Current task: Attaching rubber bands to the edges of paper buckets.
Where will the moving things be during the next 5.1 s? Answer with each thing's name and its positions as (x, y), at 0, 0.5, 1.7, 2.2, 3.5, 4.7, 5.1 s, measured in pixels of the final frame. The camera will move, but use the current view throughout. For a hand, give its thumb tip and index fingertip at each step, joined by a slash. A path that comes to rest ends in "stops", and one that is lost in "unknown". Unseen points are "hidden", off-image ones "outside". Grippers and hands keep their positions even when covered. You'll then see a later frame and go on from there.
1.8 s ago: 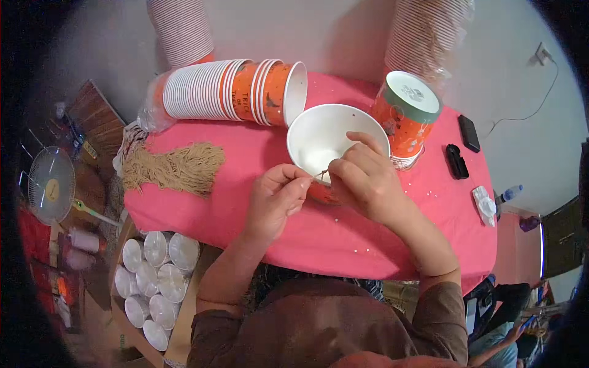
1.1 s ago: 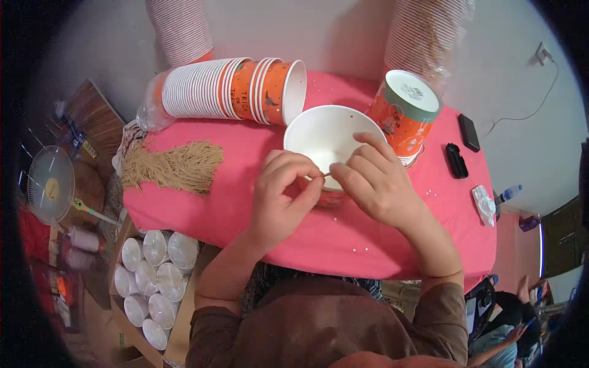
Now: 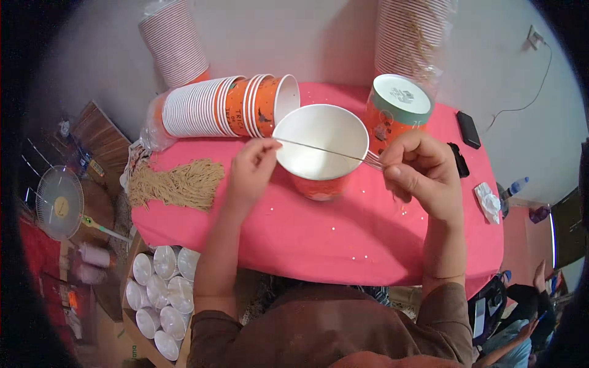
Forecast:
orange paper bucket: (320, 151) (320, 151) (320, 151) (321, 149) (336, 151) (344, 147) (339, 155)
tan twine string: (345, 156) (338, 149) (307, 167) (303, 162) (331, 160) (345, 149) (321, 176)
left hand: (273, 154)/(276, 145) (335, 210)/(352, 212) (323, 211)/(318, 206) (329, 195)/(323, 176) (311, 206)/(315, 194) (317, 192)/(313, 187) (279, 160)/(277, 156)
right hand: (393, 167)/(389, 157) (365, 164)/(359, 157) (339, 213)/(332, 201) (359, 166)/(358, 161) (342, 196)/(341, 192) (342, 194)/(334, 185) (351, 178)/(338, 167)

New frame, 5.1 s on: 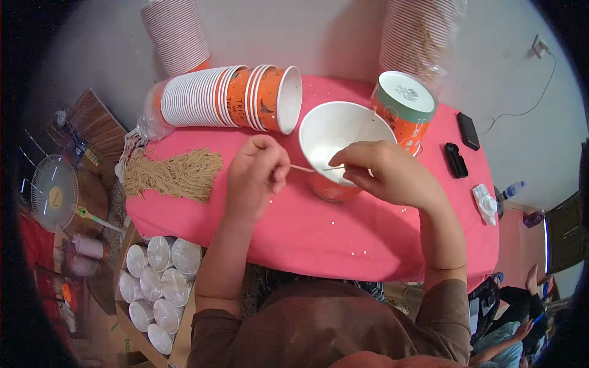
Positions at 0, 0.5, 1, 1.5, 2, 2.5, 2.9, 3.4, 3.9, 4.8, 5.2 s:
orange paper bucket: (342, 149) (339, 151) (339, 151) (339, 151) (339, 151) (339, 151) (339, 151) (339, 151) (339, 151) (331, 156) (341, 155)
tan twine string: (324, 169) (322, 153) (317, 157) (315, 165) (309, 162) (301, 155) (311, 166) (311, 164) (321, 157) (335, 159) (379, 157)
left hand: (281, 152)/(279, 147) (317, 166)/(322, 162) (304, 158)/(309, 157) (305, 167)/(308, 163) (307, 167)/(304, 161) (299, 161)/(300, 159) (296, 160)/(295, 159) (297, 165)/(301, 163) (302, 171)/(306, 170) (308, 174)/(305, 169) (309, 180)/(308, 164)
right hand: (354, 173)/(341, 161) (332, 146)/(322, 134) (332, 159)/(332, 153) (319, 163)/(325, 157) (314, 161)/(322, 159) (305, 153)/(319, 159) (310, 171)/(315, 160) (318, 171)/(317, 163) (338, 154)/(336, 148) (356, 170)/(350, 152) (405, 156)/(404, 148)

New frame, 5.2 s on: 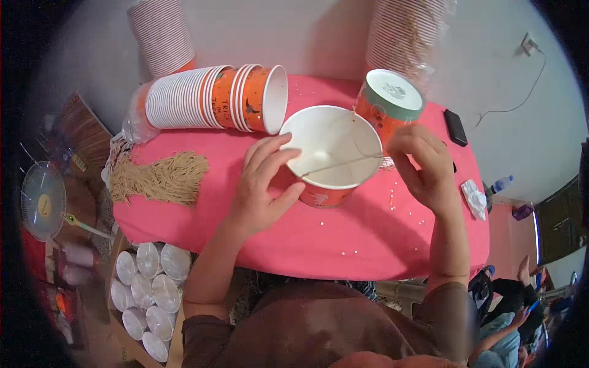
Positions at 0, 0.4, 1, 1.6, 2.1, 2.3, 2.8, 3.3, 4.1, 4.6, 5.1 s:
orange paper bucket: (329, 155) (325, 170) (416, 80) (389, 108) stops
orange paper bucket: (264, 99) (264, 99) (264, 99) (264, 99) (264, 99) (264, 99) (265, 97) (294, 134) (332, 160) stops
tan twine string: (368, 156) (330, 156) hidden hidden hidden hidden hidden hidden hidden hidden hidden
left hand: (297, 182)/(296, 166) (280, 154)/(274, 145) (277, 154)/(277, 147) (279, 161)/(280, 156) (276, 160)/(278, 154) (275, 157)/(276, 152) (255, 148)/(250, 117) (255, 148)/(246, 126) (197, 180)/(194, 181) (191, 163)/(189, 162) (198, 163)/(194, 165)
right hand: (395, 155)/(395, 148) (366, 234)/(351, 192) (456, 57)/(447, 60) (418, 79)/(415, 85) (424, 77)/(425, 77) (413, 77)/(418, 67) (261, 125)/(260, 121) (331, 142)/(330, 140) (323, 199)/(325, 191) stops

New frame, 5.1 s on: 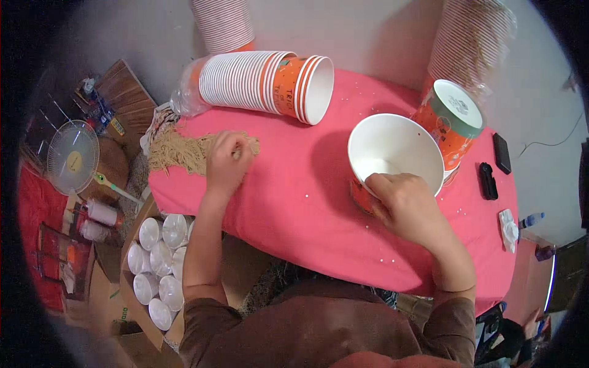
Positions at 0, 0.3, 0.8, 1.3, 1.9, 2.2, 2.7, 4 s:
tan twine string: hidden (291, 195) (294, 184) (300, 184) (380, 181) (380, 185) (405, 186) (380, 173)
left hand: (249, 144)/(245, 145) (332, 205)/(329, 202) (354, 197)/(351, 196) (357, 194)/(354, 194) (310, 189)/(314, 179) (313, 212)/(326, 211) (348, 180)/(350, 175) (370, 178)/(373, 175)
right hand: (373, 200)/(379, 192) (367, 197)/(371, 174) (389, 183)/(385, 172) (378, 188)/(372, 184) (500, 158)/(504, 157) (501, 179)/(500, 174) (424, 190)/(427, 184) (395, 181)/(395, 172)

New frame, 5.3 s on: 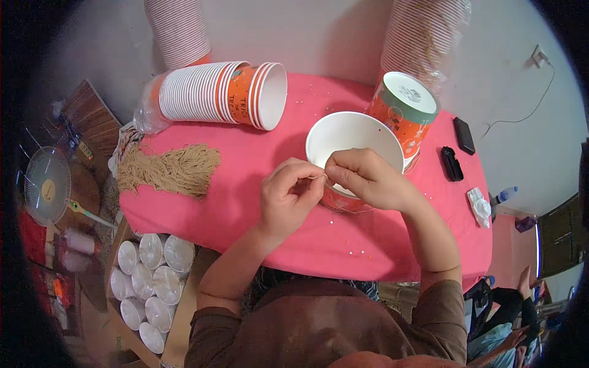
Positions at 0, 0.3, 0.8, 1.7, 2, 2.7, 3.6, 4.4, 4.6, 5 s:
orange paper bucket: (352, 161) (352, 161) (352, 161) (352, 161) (352, 161) (346, 164) (350, 162) (337, 147) stops
tan twine string: (326, 177) (321, 174) (323, 178) (329, 174) (332, 178) (349, 178) (382, 139) (367, 144) (352, 144) (366, 132)
left hand: (321, 176)/(319, 174) (313, 171)/(312, 168) (312, 176)/(316, 178) (316, 178)/(322, 173) (318, 181)/(324, 174) (325, 175)/(323, 163) (314, 183)/(314, 172) (278, 138)/(281, 129) (344, 201)/(354, 198) (321, 208)/(330, 215)
right hand: (329, 172)/(334, 179) (327, 175)/(336, 167) (330, 184)/(330, 177) (339, 179)/(344, 172) (342, 182)/(347, 176) (359, 175)/(360, 167) (401, 139)/(410, 134) (389, 166)/(387, 156) (378, 167)/(376, 158) (393, 123)/(391, 118)

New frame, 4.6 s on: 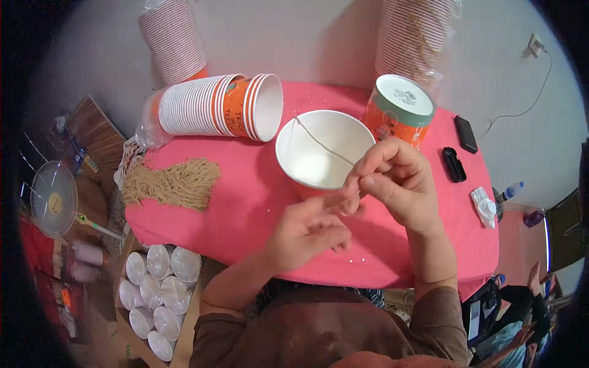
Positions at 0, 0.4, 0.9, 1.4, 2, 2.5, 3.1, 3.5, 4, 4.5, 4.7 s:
orange paper bucket: (325, 157) (325, 157) (325, 157) (335, 154) (341, 158) (341, 159) (345, 157) (345, 151) (331, 159) stops
tan twine string: (339, 155) (358, 139) (313, 171) (336, 159) (326, 160) (326, 161) (334, 167) (337, 157) (319, 168) (291, 163) (295, 157)
left hand: (337, 211)/(348, 207) (317, 218)/(327, 225) (331, 200)/(336, 200) (321, 207)/(322, 194) (313, 214)/(318, 202) (314, 215)/(319, 203) (314, 197)/(312, 181) (324, 194)/(321, 189) (275, 149)/(282, 151) (282, 155)/(282, 124) (279, 153)/(290, 138)
right hand: (366, 177)/(364, 167) (385, 128)/(383, 124) (352, 196)/(344, 182) (362, 183)/(360, 180) (351, 200)/(353, 199) (351, 205)/(353, 204) (351, 211)/(344, 202) (343, 193)/(339, 186) (344, 169)/(335, 157) (298, 166)/(297, 166) (304, 155)/(305, 160)

